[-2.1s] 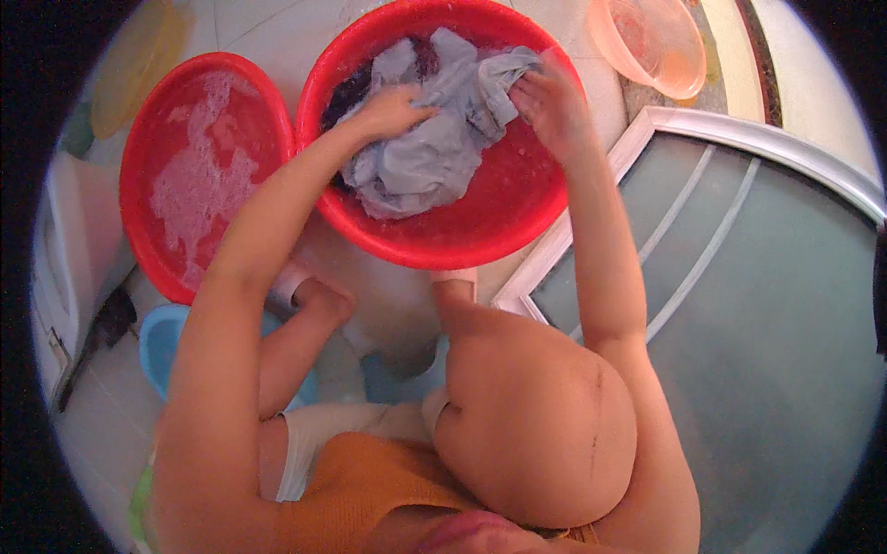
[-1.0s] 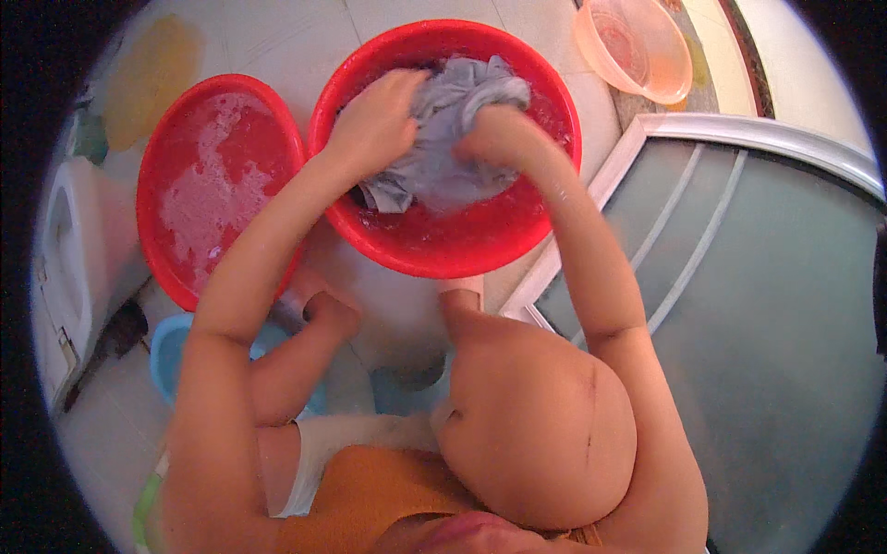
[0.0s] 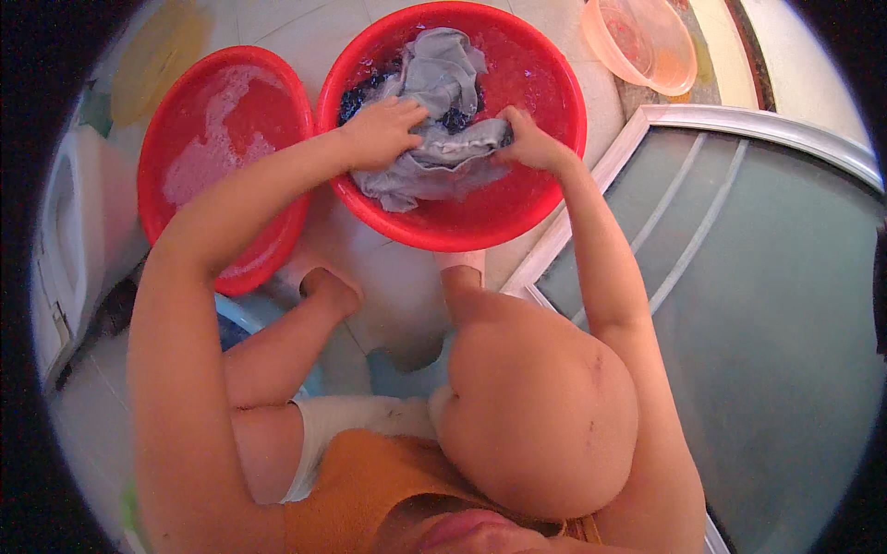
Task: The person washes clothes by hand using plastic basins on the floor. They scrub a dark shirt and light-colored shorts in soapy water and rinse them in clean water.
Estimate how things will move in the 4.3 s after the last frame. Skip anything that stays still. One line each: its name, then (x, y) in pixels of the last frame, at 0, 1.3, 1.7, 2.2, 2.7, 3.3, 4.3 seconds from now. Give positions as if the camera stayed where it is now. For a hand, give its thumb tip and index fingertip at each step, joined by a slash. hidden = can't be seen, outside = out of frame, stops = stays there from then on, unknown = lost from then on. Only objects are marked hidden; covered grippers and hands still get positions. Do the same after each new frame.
light gray shorts: (432, 127) (439, 150) (469, 157) (449, 146) (442, 122) (461, 158) (533, 93)
left hand: (400, 151)/(410, 143) outside (415, 153)/(406, 112) (419, 86)/(414, 74) (493, 101)/(493, 97) (451, 110)/(447, 103) outside
right hand: (495, 154)/(495, 123) (580, 119)/(599, 56) (545, 188)/(524, 159) (481, 93)/(489, 90) (464, 81)/(440, 82) (488, 92)/(474, 98) (677, 14)/(659, 14)

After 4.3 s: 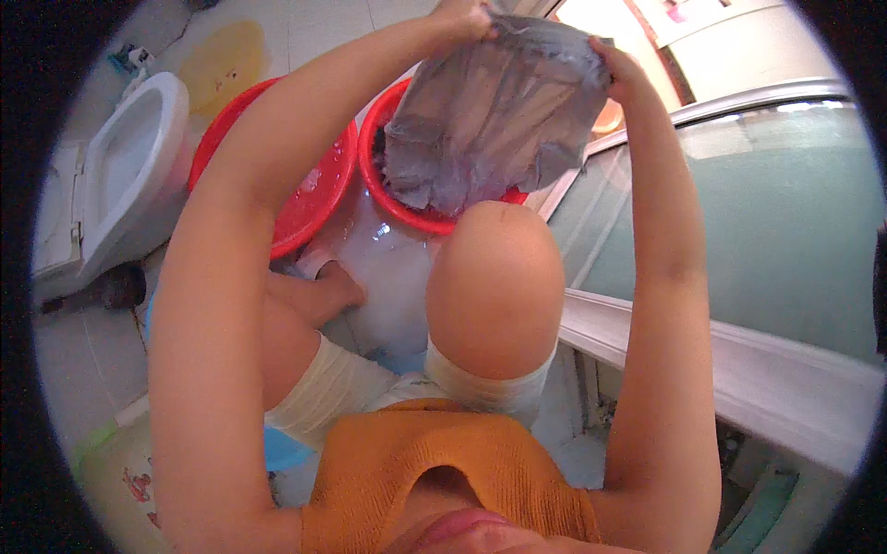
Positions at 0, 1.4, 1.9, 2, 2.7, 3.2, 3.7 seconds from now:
light gray shorts: (492, 114) (423, 186) (417, 190) (418, 188) (413, 192) (414, 191) (432, 191)
left hand: (487, 37)/(490, 27) (389, 159)/(367, 143) (384, 148)/(387, 165) (390, 148)/(392, 170) (359, 139)/(364, 138) (372, 146)/(380, 153) (414, 181)/(410, 179)
right hand: (583, 40)/(574, 45) (464, 150)/(478, 149) (443, 166)/(464, 189) (444, 157)/(460, 175) (449, 148)/(462, 171) (414, 182)/(447, 190) (445, 154)/(444, 151)

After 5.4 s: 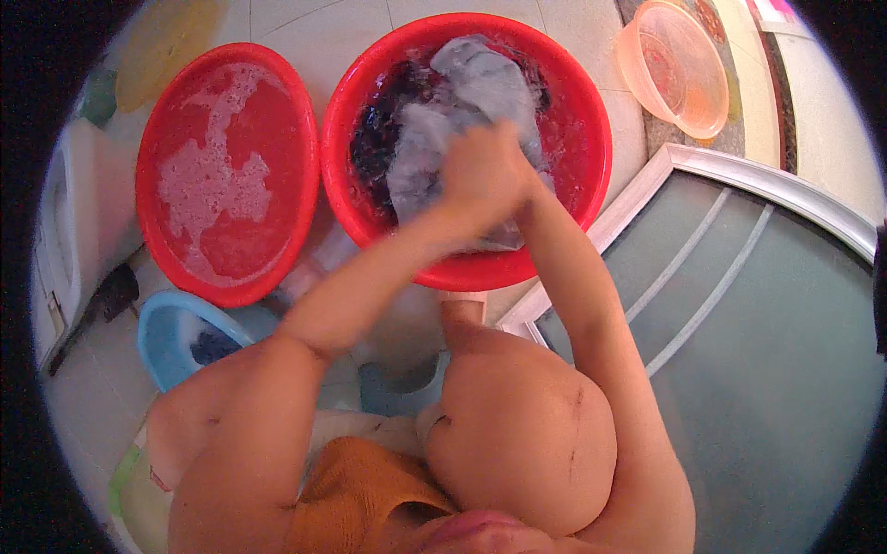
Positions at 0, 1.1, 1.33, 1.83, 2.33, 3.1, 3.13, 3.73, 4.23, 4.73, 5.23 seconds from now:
light gray shorts: (457, 132) (462, 144) (447, 153) (451, 141) (464, 159) (469, 178) (464, 169) (436, 153) (449, 163) (463, 153) (441, 147)
left hand: (519, 154)/(498, 152) (525, 164)/(509, 160) (461, 104)/(441, 109) (490, 147)/(476, 142) (380, 121)/(378, 99) (436, 131)/(429, 115) (435, 118)/(431, 106) (503, 134)/(492, 102) (452, 99)/(435, 94) (461, 98)/(458, 116) (427, 109)/(419, 98)
right hand: (478, 122)/(463, 120) (474, 118)/(454, 112) (500, 117)/(464, 110) (484, 122)/(464, 130) (536, 142)/(528, 121) (521, 149)/(519, 136) (517, 137)/(513, 128) (496, 93)/(475, 92) (491, 90)/(484, 97) (550, 95)/(572, 96) (448, 145)/(446, 140)

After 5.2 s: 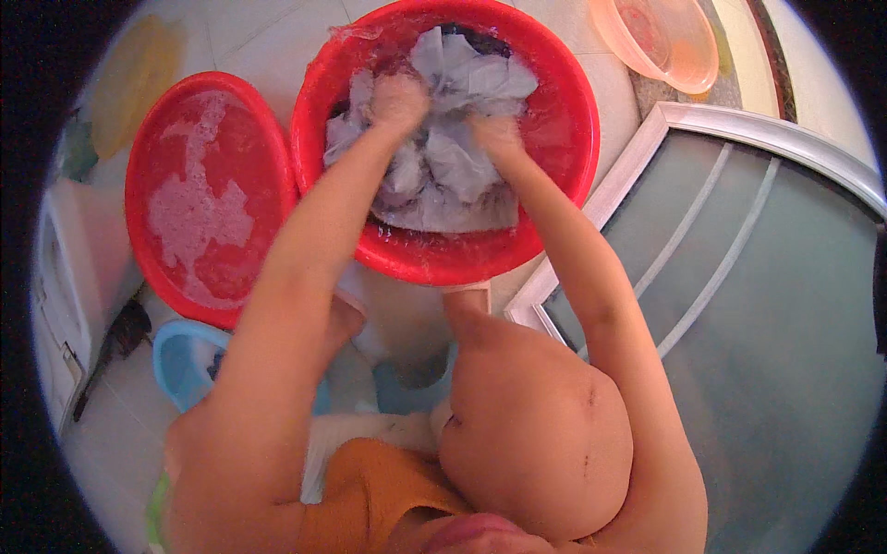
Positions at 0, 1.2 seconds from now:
left hand: (424, 99)/(415, 89) (431, 132)/(416, 121)
right hand: (449, 133)/(448, 128) (486, 154)/(533, 149)

